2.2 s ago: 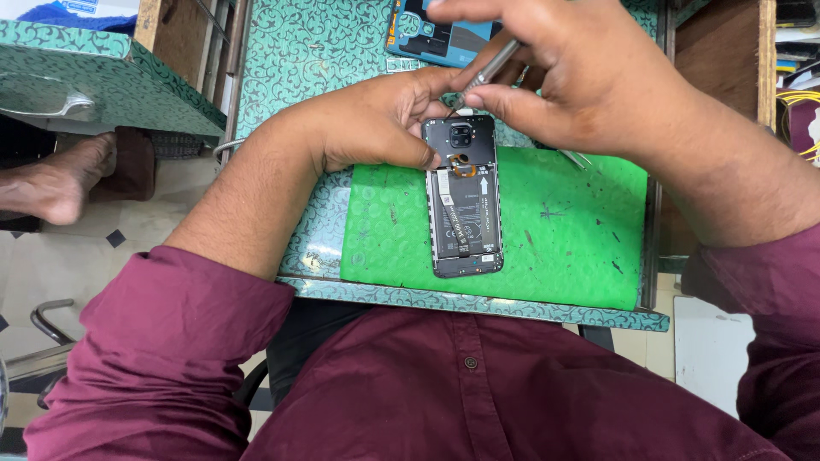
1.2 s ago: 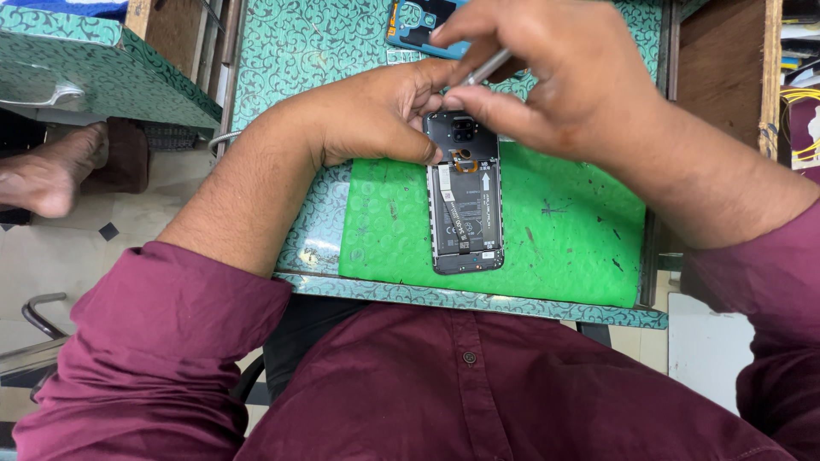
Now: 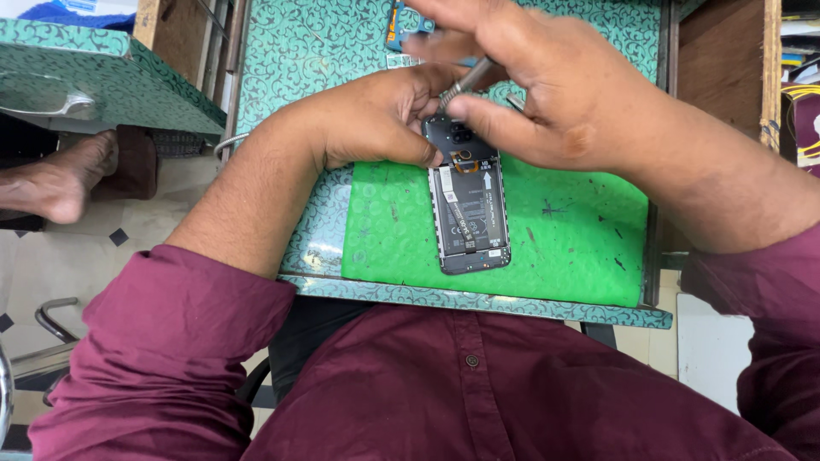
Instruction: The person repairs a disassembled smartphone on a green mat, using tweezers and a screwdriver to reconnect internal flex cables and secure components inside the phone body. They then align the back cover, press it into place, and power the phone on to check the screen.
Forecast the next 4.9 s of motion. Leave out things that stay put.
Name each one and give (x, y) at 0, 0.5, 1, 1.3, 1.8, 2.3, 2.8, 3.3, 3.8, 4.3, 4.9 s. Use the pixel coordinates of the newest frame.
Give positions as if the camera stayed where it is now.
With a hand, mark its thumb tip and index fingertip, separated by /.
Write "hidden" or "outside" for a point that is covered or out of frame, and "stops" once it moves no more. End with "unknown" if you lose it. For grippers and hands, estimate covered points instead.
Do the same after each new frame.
silver precision screwdriver: (470, 79) (469, 85) (483, 70) (482, 72) (477, 77) (471, 89) (478, 88) (480, 84) (472, 93) (561, 43) (540, 63)
left hand: (434, 164)/(497, 79) (433, 164)/(497, 84) (433, 162)/(487, 98) (433, 162)/(489, 98) (434, 164)/(482, 107) (431, 164)/(493, 81) (429, 165)/(499, 73) (428, 163)/(490, 76) (423, 165)/(489, 81) (447, 146)/(480, 90) (447, 145)/(483, 93)
right hand: (458, 108)/(428, 30) (454, 116)/(415, 40) (472, 102)/outside (466, 103)/outside (457, 107)/outside (454, 115)/(423, 36) (461, 115)/(421, 43) (455, 113)/(422, 36) (448, 123)/(420, 52) (543, 52)/(547, 28) (523, 76)/(518, 15)

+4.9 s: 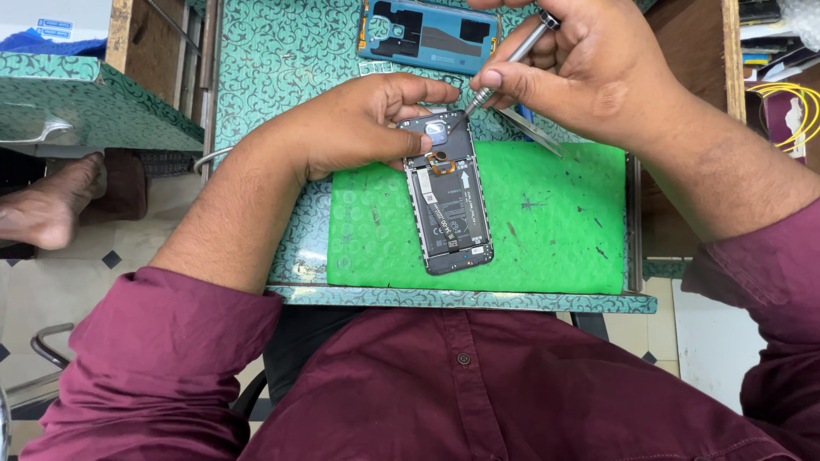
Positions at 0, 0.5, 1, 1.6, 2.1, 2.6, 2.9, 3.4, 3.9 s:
silver precision screwdriver: (510, 61) (508, 63) (508, 63) (481, 95) (490, 84) (489, 84) (487, 86) (506, 52) (505, 53)
right hand: (495, 75)/(485, 17) (490, 78)/(484, 29) (488, 78)/(479, 18) (475, 115)/(436, 31) (479, 107)/(445, 36) (473, 110)/(437, 34) (475, 114)/(441, 44) (490, 76)/(496, 38) (490, 77)/(497, 43)

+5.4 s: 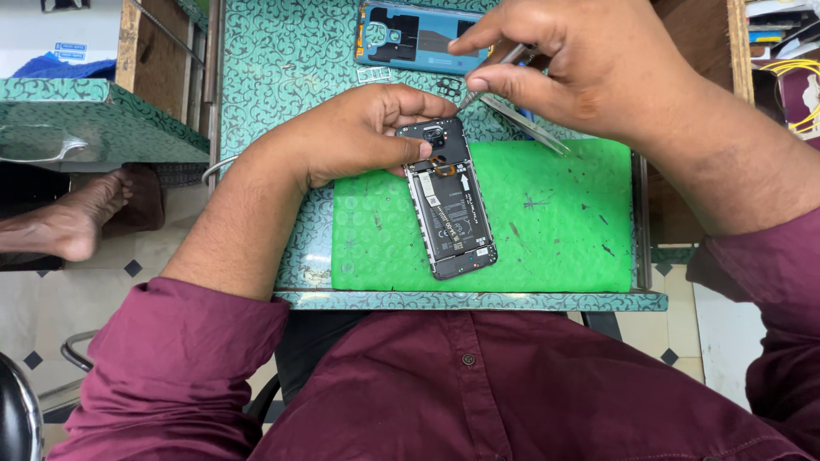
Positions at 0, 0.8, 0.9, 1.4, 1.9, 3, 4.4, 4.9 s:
opened smartphone with exposed battery: (447, 199) (446, 198) (445, 199) (446, 198) (445, 198) (446, 200) (465, 177) (465, 176)
left hand: (428, 154)/(457, 113) (427, 156)/(456, 114) (427, 155)/(457, 114) (425, 158)/(458, 110) (424, 159)/(459, 111) (427, 157)/(457, 112) (499, 147)/(526, 95) (502, 145)/(532, 88)
right hand: (480, 80)/(453, 39) (476, 85)/(443, 21) (479, 89)/(445, 19) (497, 87)/(492, 57) (497, 86)/(493, 77) (492, 102)/(463, 66) unknown

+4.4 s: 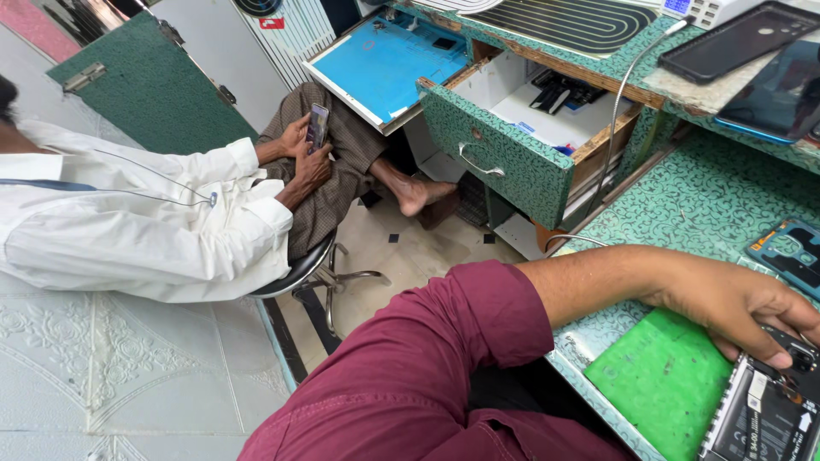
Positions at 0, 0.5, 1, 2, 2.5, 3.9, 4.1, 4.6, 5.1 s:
opened smartphone with exposed battery: (773, 416) (774, 415) (773, 417) (801, 359) outside (803, 390) (816, 394) stops
left hand: outside outside outside (776, 307)/outside (810, 270)/outside (753, 380)/(788, 349) (774, 381)/(789, 345) (803, 375)/(802, 338) (818, 378)/(809, 341)

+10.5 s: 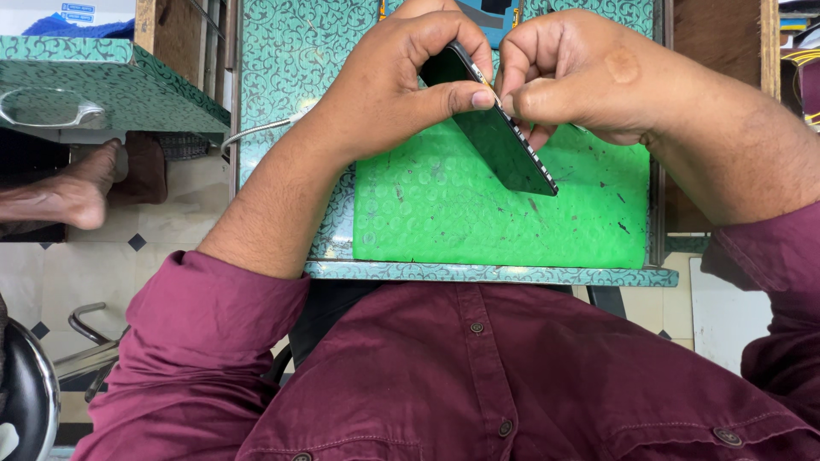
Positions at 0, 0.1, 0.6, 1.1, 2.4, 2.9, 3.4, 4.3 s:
opened smartphone with exposed battery: (492, 120) (492, 121) (491, 120) (489, 118) (440, 186) (452, 199) stops
left hand: (483, 108)/(467, 80) (484, 108)/(468, 80) (489, 105)/(471, 81) (487, 95)/(472, 62) (398, 202)/(390, 171) (325, 218)/(295, 155) unknown
right hand: (517, 106)/(511, 103) (517, 106)/(511, 102) (514, 105)/(508, 101) (533, 81)/(531, 76) unknown

